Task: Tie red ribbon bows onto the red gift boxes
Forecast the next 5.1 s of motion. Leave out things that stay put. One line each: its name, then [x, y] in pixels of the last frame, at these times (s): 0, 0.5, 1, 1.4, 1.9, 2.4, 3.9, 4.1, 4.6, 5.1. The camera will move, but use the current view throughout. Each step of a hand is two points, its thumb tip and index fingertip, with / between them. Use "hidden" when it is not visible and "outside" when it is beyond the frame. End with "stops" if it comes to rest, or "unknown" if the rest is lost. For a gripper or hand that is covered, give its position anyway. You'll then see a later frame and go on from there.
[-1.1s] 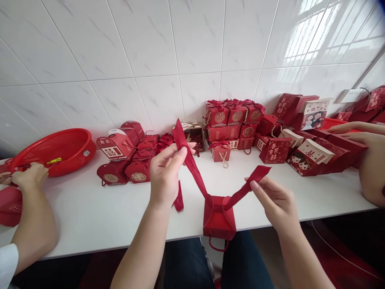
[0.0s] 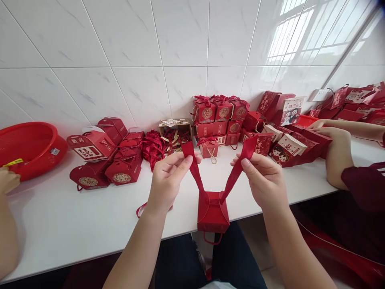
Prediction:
plain-topped red gift box: [213, 212] [206, 206] [205, 207] [205, 204] [204, 206] [205, 202] [205, 204] [204, 204] [205, 212] [207, 201]
red satin ribbon: [212, 200] [206, 194] [210, 177] [202, 184] [202, 186] [204, 181] [204, 199] [204, 200] [202, 208] [209, 199]
left hand: [193, 157]/[198, 151] [202, 160]/[202, 146] [211, 177]/[210, 155] [202, 171]/[201, 166] [195, 171]/[199, 163] [177, 180]/[160, 160] [196, 198]/[187, 190] [199, 201]/[190, 212] [189, 219]/[192, 220] [201, 201]/[210, 197]
right hand: [243, 162]/[238, 158] [232, 156]/[229, 155] [216, 171]/[203, 177] [216, 179]/[201, 174] [215, 179]/[202, 174] [240, 180]/[232, 177] [212, 209]/[212, 189] [216, 205]/[216, 191] [227, 205]/[228, 217] [213, 199]/[212, 208]

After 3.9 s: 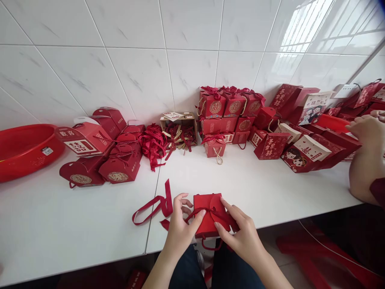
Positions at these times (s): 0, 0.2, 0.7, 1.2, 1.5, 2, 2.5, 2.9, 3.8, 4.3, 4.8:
plain-topped red gift box: [210, 215] [209, 216] [211, 228] [215, 217] [213, 218] [216, 228] [216, 224] [214, 226] [204, 218] [241, 174] [232, 146]
red satin ribbon: [209, 211] [209, 213] [208, 224] [218, 217] [216, 213] [220, 220] [215, 217] [215, 220] [205, 211] [242, 168] [233, 138]
left hand: [200, 209]/[190, 198] [203, 213]/[192, 224] [192, 238]/[195, 239] [206, 215]/[217, 210] [205, 217]/[215, 205] [208, 221]/[219, 224] [197, 216]/[200, 221] [210, 215]/[209, 226] [188, 209]/[191, 205] unknown
right hand: [219, 223]/[219, 198] [223, 218]/[223, 201] [236, 220]/[238, 235] [222, 216]/[221, 226] [213, 214]/[215, 222] [226, 228]/[228, 225] [234, 218]/[234, 221] [228, 210]/[231, 215] [222, 230]/[225, 212] [242, 179]/[249, 164] [243, 157]/[249, 153]

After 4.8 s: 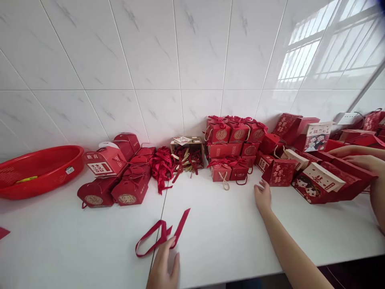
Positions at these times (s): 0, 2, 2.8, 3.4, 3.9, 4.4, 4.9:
red gift box with gold lettering: [106, 162] [194, 241] [201, 246] [205, 248] [208, 253] [207, 254] [201, 250]
red satin ribbon: [162, 234] hidden [249, 276] [247, 275] [246, 268] [230, 256] [221, 271]
left hand: [176, 253]/[175, 241] [183, 262]/[180, 213] [199, 240]/[210, 243] [202, 241]/[213, 244] [210, 244]/[222, 232] [205, 225]/[221, 218] [183, 237]/[173, 218]

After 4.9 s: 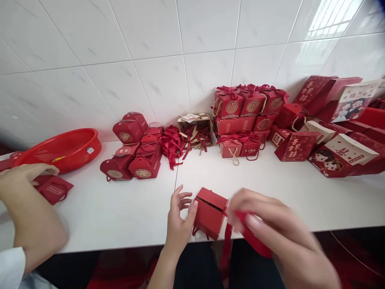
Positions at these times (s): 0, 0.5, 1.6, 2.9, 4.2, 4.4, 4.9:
red gift box with gold lettering: [209, 213] [207, 221] [216, 226] [220, 219] stops
red satin ribbon: [228, 227] [224, 235] [233, 250] [239, 225] [219, 212] [219, 214] [220, 210]
left hand: [193, 202]/[183, 187] [185, 203]/[175, 190] [192, 200]/[192, 216] [204, 204]/[205, 200] [210, 212]/[203, 219] [198, 208]/[188, 223] [181, 208]/[179, 207]

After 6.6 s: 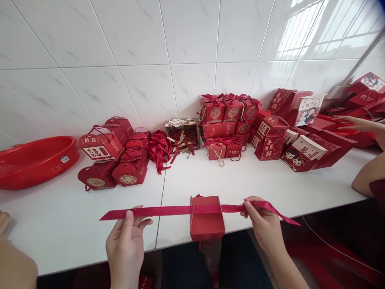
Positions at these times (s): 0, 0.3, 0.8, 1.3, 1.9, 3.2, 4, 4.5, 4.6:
red gift box with gold lettering: [206, 218] [207, 218] [211, 221] [211, 226] [208, 227] [206, 216] stops
red satin ribbon: [206, 209] [206, 208] [209, 207] [209, 211] [207, 212] [206, 200] [203, 208] [205, 210] [205, 210]
left hand: [132, 208]/[137, 217] [131, 202]/[138, 204] [157, 178]/[163, 174] [190, 168]/[190, 165] [192, 174]/[191, 161] [164, 204]/[162, 191] [193, 212]/[194, 202] [200, 215]/[200, 203] [201, 215]/[199, 201]
right hand: [245, 201]/[244, 200] [249, 190]/[245, 187] [250, 169]/[245, 165] [236, 169]/[230, 166] [231, 170]/[227, 169] [252, 192]/[248, 193] [213, 222]/[203, 194] stops

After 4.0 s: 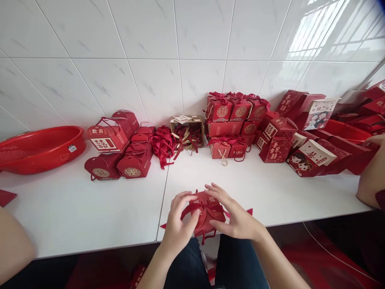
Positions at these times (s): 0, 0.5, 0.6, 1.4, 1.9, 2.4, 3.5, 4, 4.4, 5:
red gift box with gold lettering: [207, 213] [208, 214] [209, 214] [211, 214] [213, 213] [216, 215] [214, 219] [213, 218] [208, 215] [211, 214]
red satin ribbon: [205, 206] [207, 209] [207, 209] [211, 206] [211, 208] [214, 203] [212, 211] [212, 211] [211, 208] [211, 206]
left hand: [196, 209]/[197, 200] [202, 213]/[202, 201] [202, 213]/[202, 199] [200, 206]/[189, 215] [187, 199]/[189, 206] [204, 213]/[210, 213] [199, 206]/[202, 208] [202, 203]/[198, 212] [196, 197]/[192, 199] [200, 213]/[201, 208]
right hand: [215, 221]/[206, 192] [218, 222]/[207, 194] [217, 220]/[208, 194] [224, 201]/[236, 212] [230, 199]/[239, 219] [236, 194]/[237, 202] [228, 219]/[231, 221] [233, 218]/[236, 221] [234, 222]/[237, 226] [221, 209]/[216, 203]

